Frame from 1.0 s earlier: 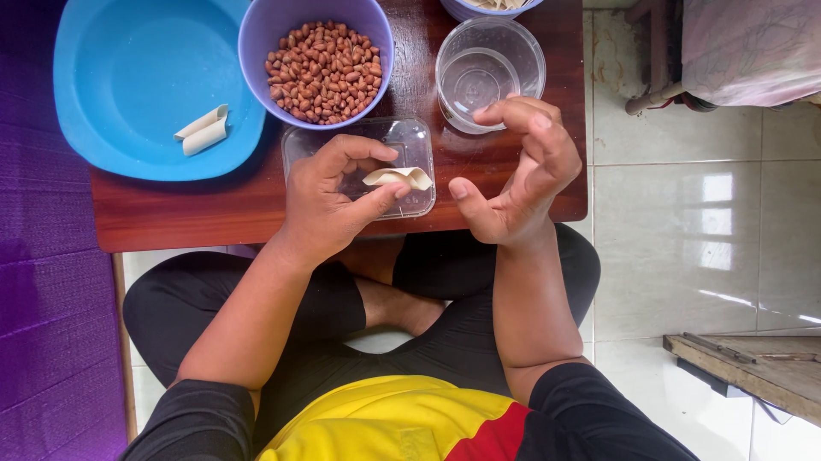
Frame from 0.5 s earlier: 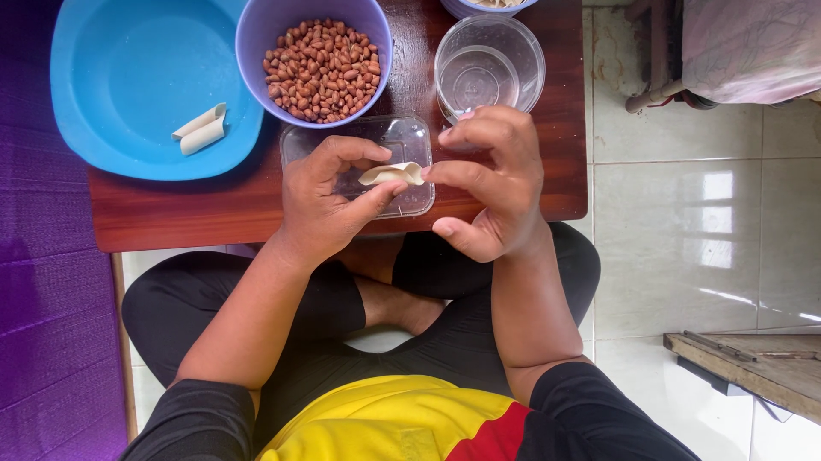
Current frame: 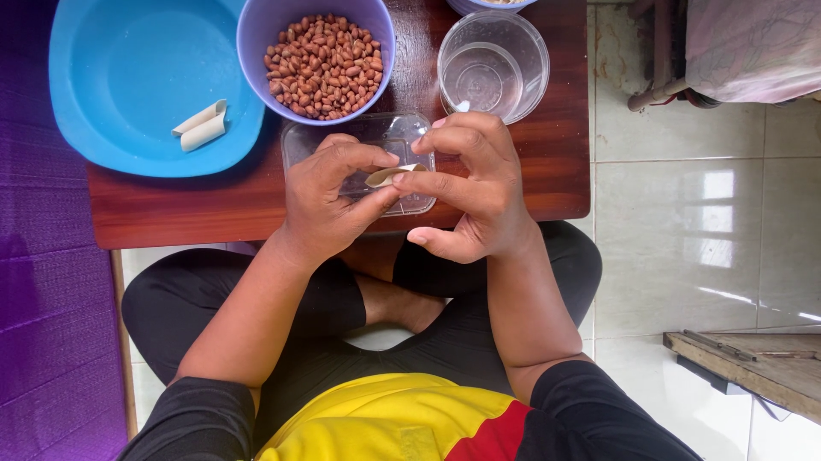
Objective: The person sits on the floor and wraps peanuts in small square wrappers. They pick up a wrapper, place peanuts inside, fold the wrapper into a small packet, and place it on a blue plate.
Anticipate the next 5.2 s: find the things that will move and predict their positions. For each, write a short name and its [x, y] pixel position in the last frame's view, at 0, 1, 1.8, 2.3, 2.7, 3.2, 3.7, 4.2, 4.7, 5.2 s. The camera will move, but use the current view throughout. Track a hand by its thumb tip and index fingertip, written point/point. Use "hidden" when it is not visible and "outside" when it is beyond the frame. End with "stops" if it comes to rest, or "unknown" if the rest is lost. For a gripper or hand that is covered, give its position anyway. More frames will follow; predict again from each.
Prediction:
left hand: [404, 179]/[390, 161] [410, 179]/[401, 145] [402, 180]/[384, 146] [404, 182]/[387, 130] [399, 176]/[380, 128] [401, 179]/[382, 124] [394, 177]/[380, 138] [395, 170]/[390, 156] [401, 178]/[383, 142] [402, 177]/[380, 143]
right hand: [406, 244]/[398, 182] [396, 181]/[410, 144] [392, 176]/[407, 123] [395, 171]/[397, 131] [393, 170]/[397, 135] [394, 168]/[393, 141] [398, 168]/[397, 145] [399, 165]/[401, 137] [394, 169]/[393, 153] [395, 164]/[389, 153]

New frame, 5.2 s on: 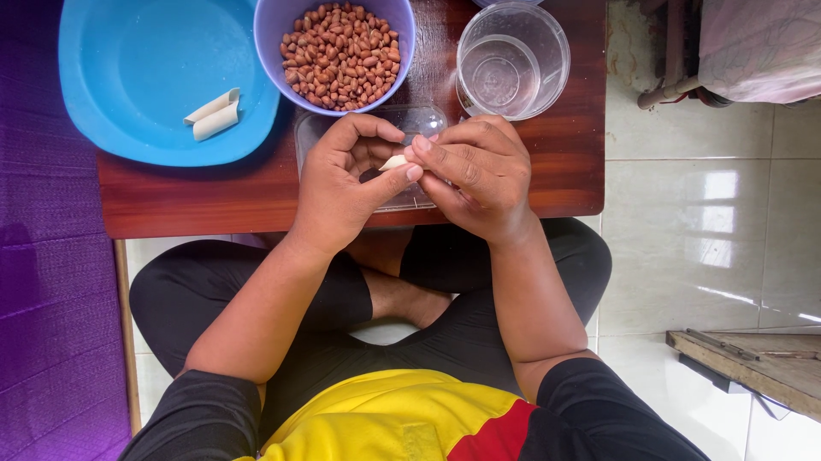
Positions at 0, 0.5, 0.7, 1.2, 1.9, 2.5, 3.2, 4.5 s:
left hand: [419, 170]/[398, 134] [411, 169]/[378, 139] [409, 169]/[375, 139] [410, 170]/[375, 140] [408, 169]/[384, 132] [413, 172]/[398, 124] [427, 175]/[412, 124] [416, 169]/[396, 129]
right hand: [414, 156]/[411, 144] [417, 181]/[470, 124] [424, 183]/[468, 131] [418, 171]/[450, 116] [411, 161]/[420, 126] [409, 161]/[410, 158] [417, 156]/[417, 165] [415, 155]/[411, 150]

